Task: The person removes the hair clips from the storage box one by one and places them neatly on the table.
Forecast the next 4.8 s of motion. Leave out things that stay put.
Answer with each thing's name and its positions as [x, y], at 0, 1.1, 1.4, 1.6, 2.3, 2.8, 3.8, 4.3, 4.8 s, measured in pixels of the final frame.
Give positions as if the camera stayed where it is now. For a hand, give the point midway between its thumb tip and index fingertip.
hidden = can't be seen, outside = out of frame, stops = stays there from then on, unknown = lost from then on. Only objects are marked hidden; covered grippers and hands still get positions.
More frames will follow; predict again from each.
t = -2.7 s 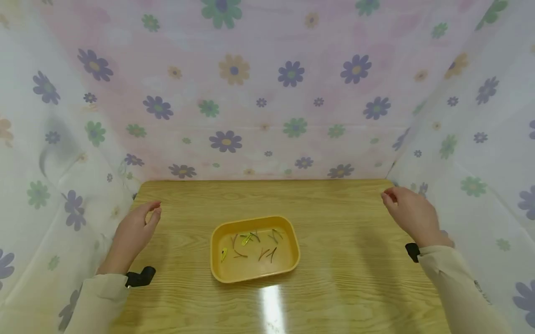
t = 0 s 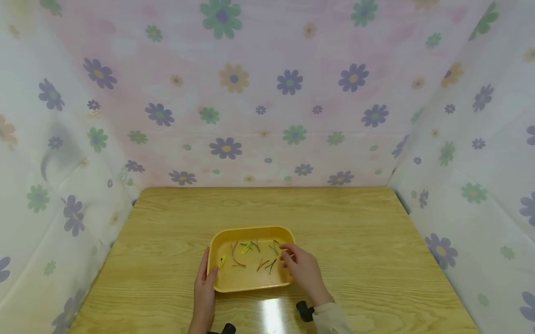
dark red hair clip: [272, 265] [272, 265] hidden hidden hidden hidden [266, 256] [269, 251] [271, 247]
right hand: [285, 251] [273, 259] [277, 269] [275, 268] [272, 269] [271, 262] [274, 258] [277, 255] [279, 251]

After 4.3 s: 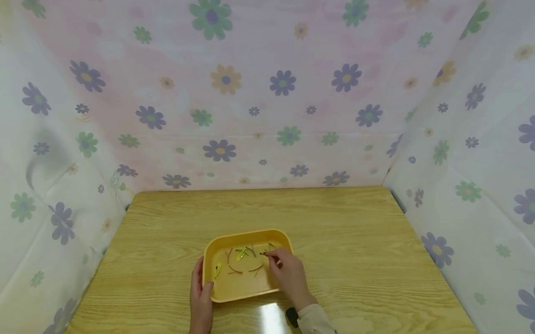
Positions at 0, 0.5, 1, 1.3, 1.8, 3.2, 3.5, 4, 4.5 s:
dark red hair clip: [264, 254] [266, 250] [274, 249] [277, 244] [279, 240] [303, 238] [306, 244] [309, 239] [311, 234]
right hand: [273, 258] [275, 254] [284, 250] [288, 247] [288, 243] [313, 241] [318, 248] [319, 244] [318, 240]

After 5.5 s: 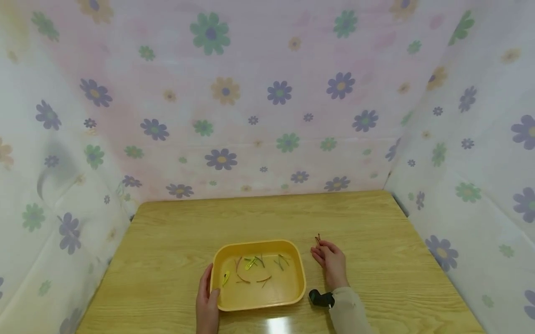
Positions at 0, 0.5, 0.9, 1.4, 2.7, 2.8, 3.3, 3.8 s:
right hand: [326, 244] [325, 245] [325, 245] [325, 246] [319, 257] [317, 258] [315, 257] [303, 259]

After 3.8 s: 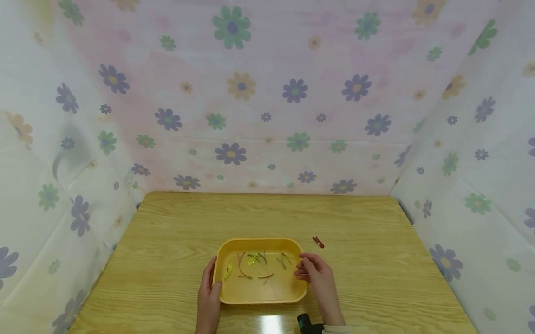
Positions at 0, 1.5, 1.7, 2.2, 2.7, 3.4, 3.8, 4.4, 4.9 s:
orange hair clip: [266, 277] [266, 277] [266, 277] [266, 277] [264, 279] [263, 275] [261, 273] [262, 265] [269, 259]
right hand: [307, 258] [273, 270] [273, 272] [271, 278] [272, 283] [270, 283] [269, 280] [270, 271] [278, 265]

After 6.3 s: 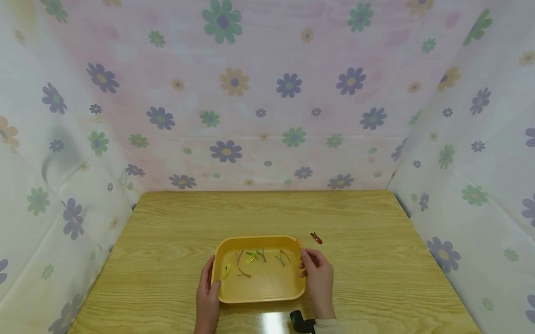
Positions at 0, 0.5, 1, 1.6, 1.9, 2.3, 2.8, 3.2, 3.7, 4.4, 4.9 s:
orange hair clip: [299, 245] [309, 248] [312, 254] [314, 253] [314, 253] [316, 251] [323, 245] [324, 241] [326, 237] stops
right hand: [307, 251] [317, 253] [321, 260] [322, 260] [323, 259] [325, 257] [332, 250] [333, 246] [335, 240] stops

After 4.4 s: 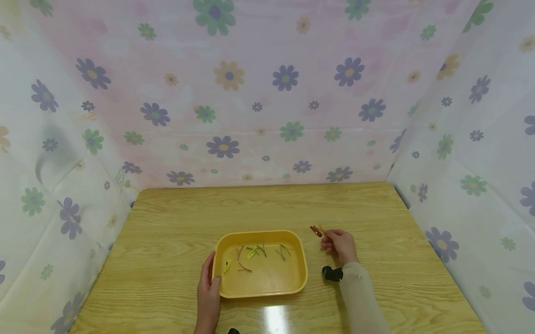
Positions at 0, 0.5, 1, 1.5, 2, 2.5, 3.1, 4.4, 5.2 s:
right hand: [332, 232] [332, 232] [337, 233] [332, 241] [324, 246] [320, 245] [301, 248] [280, 251] [276, 259]

